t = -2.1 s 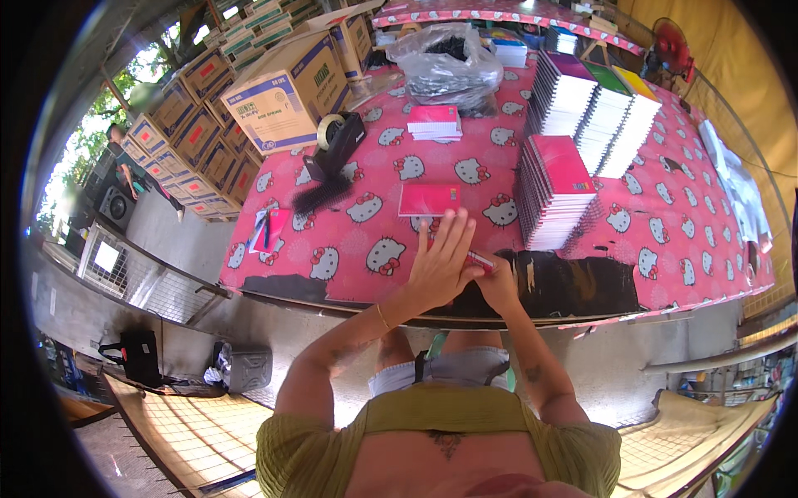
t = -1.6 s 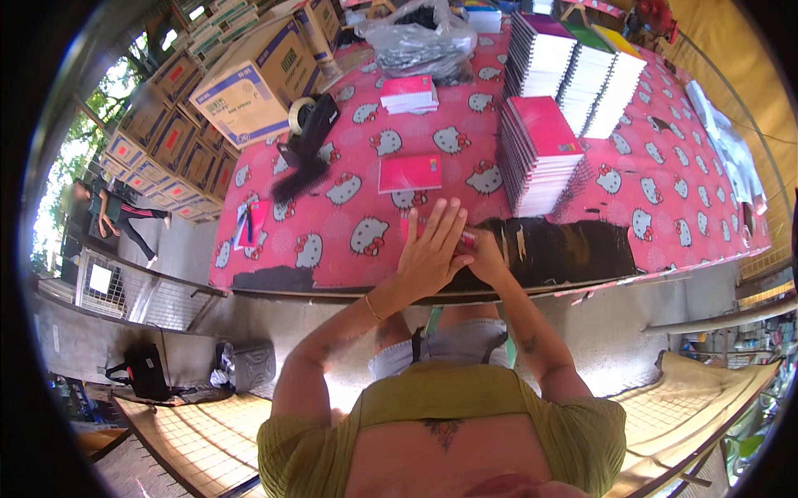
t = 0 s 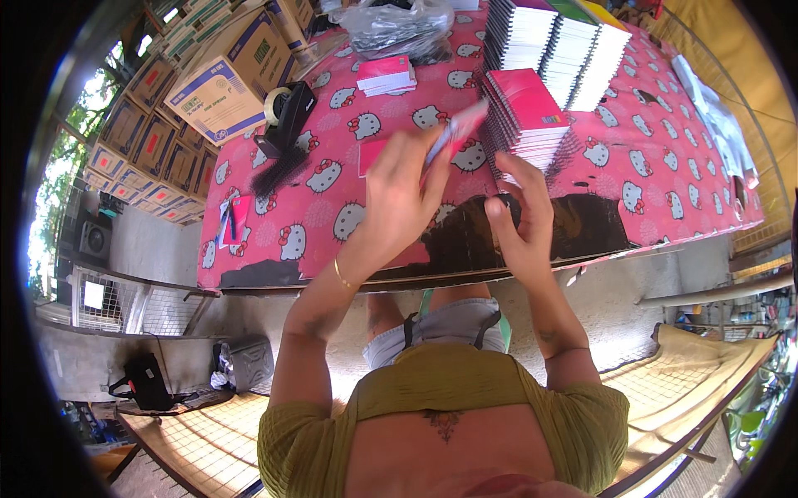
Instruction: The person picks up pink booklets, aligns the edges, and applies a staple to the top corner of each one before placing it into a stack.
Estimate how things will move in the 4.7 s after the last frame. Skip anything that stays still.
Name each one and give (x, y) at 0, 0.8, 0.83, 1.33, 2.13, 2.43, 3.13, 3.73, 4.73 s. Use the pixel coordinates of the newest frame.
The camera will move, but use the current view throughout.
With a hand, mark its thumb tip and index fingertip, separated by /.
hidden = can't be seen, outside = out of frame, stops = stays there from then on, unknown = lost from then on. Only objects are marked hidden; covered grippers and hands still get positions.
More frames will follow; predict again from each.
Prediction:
pink spiral notebook: (453, 134) (533, 99) stops
pink spiral notebook: (378, 154) (398, 152) (394, 153) (448, 210) (437, 207) (436, 208) (437, 216) (438, 218) (439, 223)
left hand: (453, 157)/(453, 134) (401, 155)/(404, 140) (392, 167)/(397, 152) (361, 161)/(359, 150) (392, 204)/(392, 192) (395, 197)/(396, 182) (419, 206)/(393, 161) (390, 184)/(397, 196) (438, 219)/(408, 167)
right hand: (486, 196)/(500, 160) (574, 139)/(577, 114) (566, 149)/(566, 126) (462, 214)/(467, 193) (448, 212)/(443, 198) (447, 213)/(442, 200) (444, 217)/(439, 203) (450, 221)/(443, 205) (441, 229)/(433, 215)

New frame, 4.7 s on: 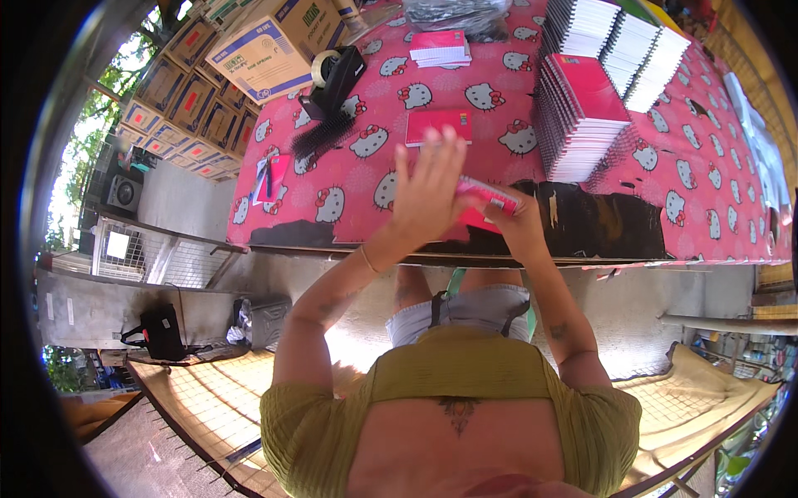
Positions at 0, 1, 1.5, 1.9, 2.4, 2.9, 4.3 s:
pink spiral notebook: (481, 203) (474, 199) (462, 200) (469, 207) (472, 210) (560, 47) (587, 83)
pink spiral notebook: (439, 124) (439, 124) (439, 124) (439, 124) (439, 124) (439, 124) (481, 192)
left hand: (479, 199)/(455, 142) (500, 223)/(480, 167) (500, 231)/(485, 175) (481, 200)/(482, 191) (483, 203)/(486, 186) (537, 76)/(554, 64) (333, 141)/(328, 135)
right hand: (482, 209)/(475, 194) (476, 208)/(472, 191) (475, 210)/(473, 198) (475, 210)/(475, 190) (503, 206)/(505, 202) (609, 123)/(648, 99) (490, 195)/(498, 172)

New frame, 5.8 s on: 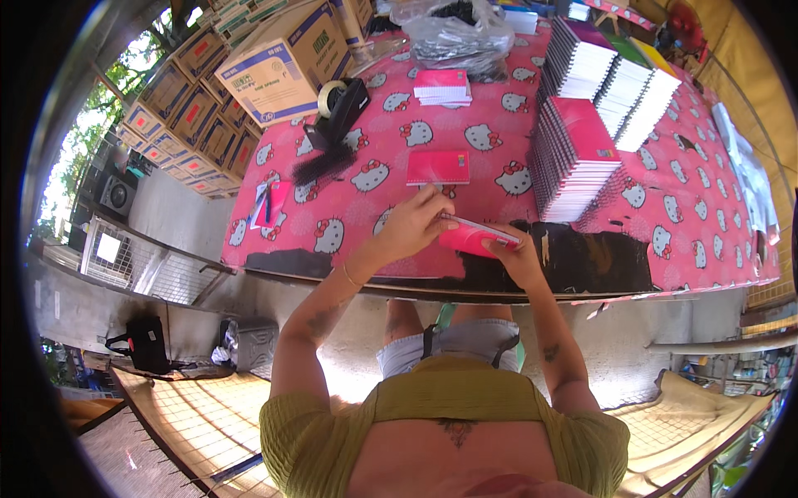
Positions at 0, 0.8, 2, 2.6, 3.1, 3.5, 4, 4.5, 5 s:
pink spiral notebook: (478, 238) (480, 240) (476, 232) (477, 241) (478, 243) (481, 242) (480, 242) (505, 204) (583, 122)
left hand: (451, 223)/(455, 202) (471, 227)/(446, 173) (501, 288)/(498, 234) (490, 244)/(494, 231) (492, 244)/(493, 233) (493, 242)/(493, 234) (491, 240)/(490, 233) (512, 207)/(510, 195) (571, 88)/(565, 71)
right hand: (485, 243)/(482, 229) (482, 242)/(481, 227) (483, 242)/(482, 222) (492, 248)/(495, 227) (502, 250)/(503, 234) (504, 250)/(504, 236) (508, 241)/(504, 237) (524, 224)/(539, 189) (602, 114)/(610, 97)

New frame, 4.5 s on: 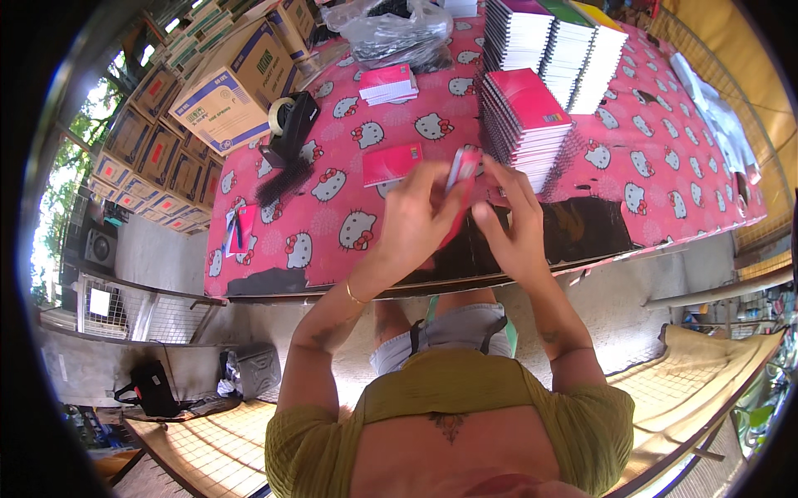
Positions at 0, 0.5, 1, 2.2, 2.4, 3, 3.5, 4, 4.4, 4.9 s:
pink spiral notebook: (458, 187) (530, 90) (535, 96) stops
pink spiral notebook: (393, 163) (393, 163) (393, 161) (439, 217) (438, 216) (438, 218) (439, 219) (448, 218) (439, 231) (436, 225)
left hand: (464, 188)/(460, 176) (510, 58)/(502, 43) (388, 189)/(395, 171) (384, 210)/(384, 196) (389, 214)/(388, 203) (388, 206)/(387, 197) (405, 209)/(406, 195) (437, 239)/(421, 191) (442, 229)/(417, 174) (462, 250)/(439, 200)
right hand: (478, 203)/(488, 165) (547, 78)/(554, 61) (457, 216)/(451, 192) (451, 223)/(444, 209) (450, 223)/(443, 209) (450, 223)/(444, 210) (450, 221)/(444, 209) (453, 221)/(447, 205) (440, 233)/(432, 219) (443, 235)/(437, 219)

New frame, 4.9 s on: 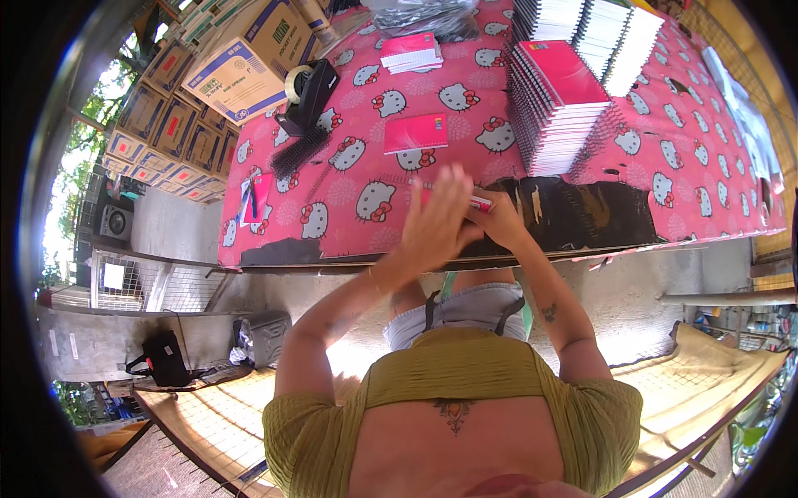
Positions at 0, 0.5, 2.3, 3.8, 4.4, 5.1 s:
pink spiral notebook: (456, 200) (447, 199) (561, 71) stops
pink spiral notebook: (415, 132) (415, 132) (415, 132) (433, 201) (434, 199) (445, 204)
left hand: (482, 228)/(461, 175) (478, 233)/(467, 189) (447, 110)/(456, 95) (378, 206)/(377, 194) (396, 194)/(394, 180) (439, 224)/(410, 175)
right hand: (463, 211)/(458, 194) (462, 209)/(459, 195) (644, 141)/(668, 118) (440, 203)/(439, 191) (441, 202)/(441, 192) (447, 199)/(447, 186)

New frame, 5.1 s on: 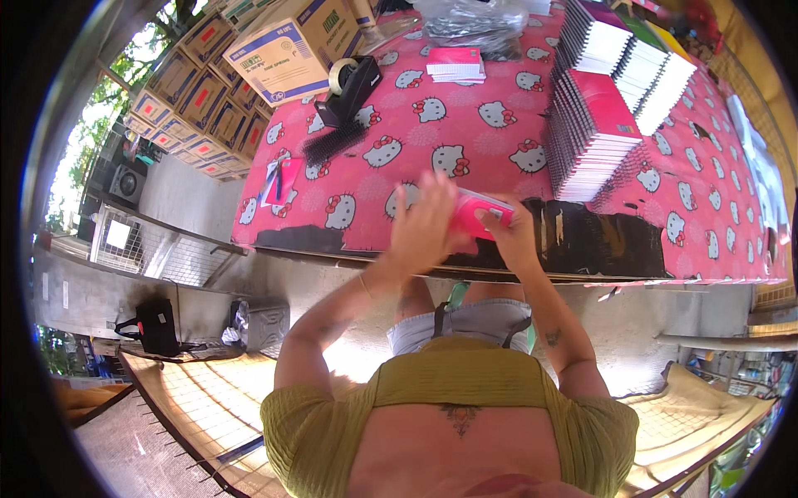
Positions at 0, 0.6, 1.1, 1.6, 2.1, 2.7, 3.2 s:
pink spiral notebook: (476, 214) (480, 215) (483, 213) (469, 212) (476, 222) (492, 225) (640, 66)
left hand: (469, 233)/(449, 181) (482, 210)/(460, 157) (496, 238)/(476, 185) (501, 232)/(490, 183) (487, 224)/(489, 212) (485, 216)/(495, 203) (648, 46)/(650, 13)
right hand: (480, 209)/(481, 197) (479, 219)/(477, 205) (481, 223)/(478, 208) (480, 225)/(476, 209) (493, 232)/(494, 212) (523, 207)/(526, 199) (660, 95)/(666, 65)

